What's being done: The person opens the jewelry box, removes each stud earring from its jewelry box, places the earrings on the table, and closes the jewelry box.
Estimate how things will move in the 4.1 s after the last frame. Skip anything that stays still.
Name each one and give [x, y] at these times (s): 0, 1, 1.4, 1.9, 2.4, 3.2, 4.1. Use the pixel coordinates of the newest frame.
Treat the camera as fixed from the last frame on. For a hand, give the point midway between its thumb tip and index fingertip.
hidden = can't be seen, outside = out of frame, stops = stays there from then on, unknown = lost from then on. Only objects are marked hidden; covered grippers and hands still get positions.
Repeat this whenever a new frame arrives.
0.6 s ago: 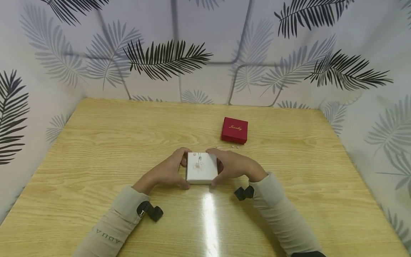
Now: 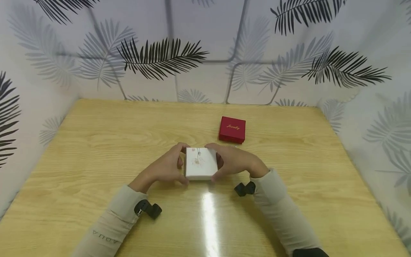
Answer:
white jewelry box: [202, 163] [203, 140] [203, 131] [203, 124] [203, 123] [200, 125] [198, 124]
left hand: [193, 162] [194, 140] [194, 132] [195, 124] stops
right hand: [209, 161] [210, 141] [209, 131] [210, 124] [210, 123] [210, 128] [209, 127]

